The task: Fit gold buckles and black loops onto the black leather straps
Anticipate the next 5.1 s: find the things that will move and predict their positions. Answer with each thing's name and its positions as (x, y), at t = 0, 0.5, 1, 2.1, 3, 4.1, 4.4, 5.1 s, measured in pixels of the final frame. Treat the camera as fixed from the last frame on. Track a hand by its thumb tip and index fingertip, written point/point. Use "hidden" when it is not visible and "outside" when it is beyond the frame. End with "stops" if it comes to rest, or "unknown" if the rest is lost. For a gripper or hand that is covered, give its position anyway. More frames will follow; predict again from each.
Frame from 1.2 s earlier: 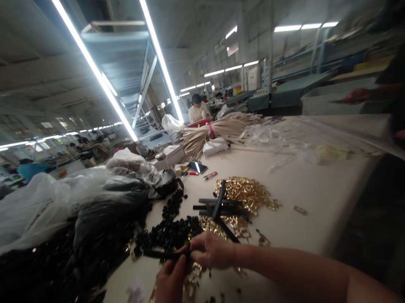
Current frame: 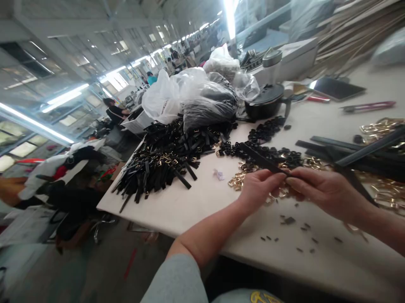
black leather strap with gold buckle: (269, 164) (225, 158) hidden hidden hidden hidden hidden hidden
black leather strap: (371, 147) (371, 147) (362, 154) (290, 168) (318, 162) (293, 182) (298, 185) (296, 180)
small black loop: hidden hidden hidden hidden hidden (273, 183) (282, 184) (280, 178)
left hand: (287, 174)/(289, 177) (240, 163)/(242, 163) (192, 169)/(197, 165) (271, 173)/(261, 162) (283, 184)/(283, 176) (274, 181)/(270, 175) (279, 184)/(280, 180) (270, 176)/(272, 183)
right hand: (287, 181)/(288, 185) (315, 157)/(313, 155) (393, 127)/(386, 130) (316, 162)/(299, 162) (318, 171)/(307, 167) (289, 185)/(285, 180) (291, 185)/(290, 186) (296, 178)/(296, 179)

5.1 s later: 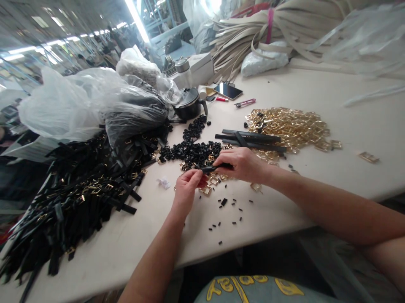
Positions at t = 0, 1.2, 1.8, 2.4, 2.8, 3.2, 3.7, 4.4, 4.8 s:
black leather strap: (218, 167) (220, 149) (224, 141) (224, 147) (214, 161) (214, 164) (216, 165) stops
small black loop: hidden hidden hidden (195, 147) (202, 162) (204, 166) stops
left hand: (199, 171)/(204, 175) (193, 269)/(200, 251) (193, 153)/(192, 152) (197, 147)/(193, 146) (202, 161)/(200, 164) (206, 163)/(205, 166) (207, 167)/(202, 165) (202, 165)/(199, 164) (203, 165)/(201, 163)
right hand: (216, 167)/(217, 166) (223, 149)/(222, 150) (227, 141)/(229, 143) (224, 146)/(224, 148) (216, 161)/(217, 161) (216, 163)/(217, 164) (215, 167)/(216, 167) (216, 164)/(218, 166) (218, 164)/(218, 166)

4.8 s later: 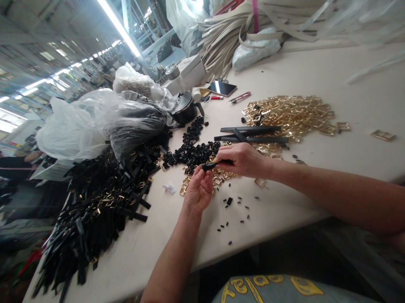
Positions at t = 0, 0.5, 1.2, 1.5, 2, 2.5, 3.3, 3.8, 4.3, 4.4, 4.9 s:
black leather strap: (218, 163) (219, 163) (213, 169) (214, 173) (221, 173) (212, 161) (220, 160) (221, 161) (218, 167) stops
small black loop: (205, 167) (207, 170) (207, 170) (213, 174) hidden hidden hidden hidden hidden hidden hidden
gold buckle: hidden hidden hidden hidden hidden hidden (165, 168) (190, 166) (198, 169) (199, 170) (202, 168)
left hand: (204, 168)/(202, 166) (207, 171)/(203, 167) (205, 170)/(203, 169) (211, 171)/(208, 171) (216, 175)/(210, 175) (186, 167)/(186, 165) (164, 164)/(164, 164) (187, 163)/(185, 165) (192, 164)/(190, 163) (191, 163)/(190, 165) (197, 168)/(196, 172)
right hand: (217, 165)/(218, 167) (218, 167)/(220, 167) (217, 165)/(225, 168) (217, 169)/(224, 171) (214, 180)/(215, 172) (219, 162)/(215, 163) (217, 162)/(216, 161) (218, 164)/(213, 164) (217, 169)/(215, 170) (217, 169)/(216, 171) (218, 166)/(218, 170)

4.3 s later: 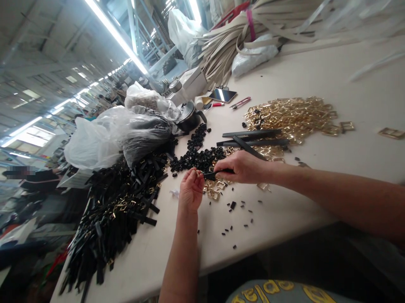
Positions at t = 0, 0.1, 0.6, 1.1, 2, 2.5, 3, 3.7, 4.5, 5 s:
black leather strap: (219, 173) (219, 173) (218, 171) (220, 187) (210, 173) (214, 174) (220, 174) (216, 176) (222, 175) (212, 173)
gold buckle: (201, 175) (202, 175) (204, 174) (212, 190) (214, 173) (212, 174) (213, 175) (213, 177) (215, 175) (209, 174)
left hand: (195, 170)/(193, 169) (194, 169)/(194, 171) (199, 174)/(198, 178) (209, 184)/(208, 187) (205, 175)/(208, 173) (212, 179)/(208, 172) (213, 178)/(208, 174) (216, 182)/(210, 181) (214, 178)/(210, 176) (206, 174)/(202, 174)
right hand: (218, 174)/(217, 175) (218, 175)/(217, 176) (218, 172)/(219, 175) (219, 185)/(227, 191) (210, 174)/(219, 177) (215, 179)/(216, 180) (221, 180)/(218, 182) (220, 176)/(216, 179) (218, 179)/(222, 180) (222, 171)/(226, 175)

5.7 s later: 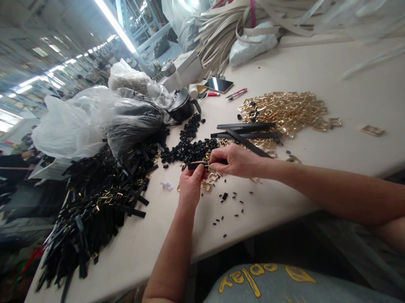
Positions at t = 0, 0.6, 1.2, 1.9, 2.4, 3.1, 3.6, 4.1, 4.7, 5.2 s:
black leather strap: (204, 164) (205, 164) (213, 166) (207, 172) (206, 170) (208, 169) (208, 163) (214, 168) (212, 176) (203, 158)
gold buckle: (206, 163) (208, 164) (208, 170) (215, 168) (212, 167) (210, 170) (212, 162) (211, 174) (211, 173) (204, 165)
left hand: (204, 165)/(203, 164) (207, 166)/(203, 164) (208, 170)/(208, 162) (210, 171)/(209, 163) (213, 171)/(210, 166) (210, 169)/(204, 168) (197, 164)/(199, 160) (211, 172)/(210, 164) (214, 174)/(211, 175) (204, 166)/(202, 166)
right hand: (214, 166)/(215, 169) (211, 167)/(219, 169) (211, 170)/(219, 171) (210, 163)/(223, 165) (212, 161)/(226, 163) (215, 171)/(216, 172) (215, 162)/(222, 162) (214, 172)/(221, 171) (211, 167)/(215, 165) (207, 171)/(204, 166)

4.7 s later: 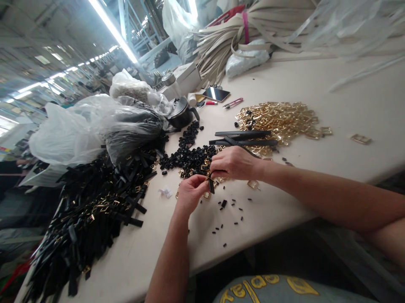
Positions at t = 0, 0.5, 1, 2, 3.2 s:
black leather strap: (211, 183) (201, 165) (195, 153) (195, 156) (195, 159)
gold buckle: (209, 179) (203, 171) (203, 168) (206, 168) (206, 170)
small gold metal keeper: hidden hidden hidden (182, 172) (197, 172)
left hand: (212, 181)/(209, 181) (202, 173)/(201, 172) (214, 174)/(214, 174) (181, 173)/(175, 173) (197, 173)/(192, 176)
right hand: (210, 173)/(214, 171) (206, 178)/(202, 173) (206, 168)/(205, 171) (206, 169)/(212, 172) (207, 171)/(212, 173)

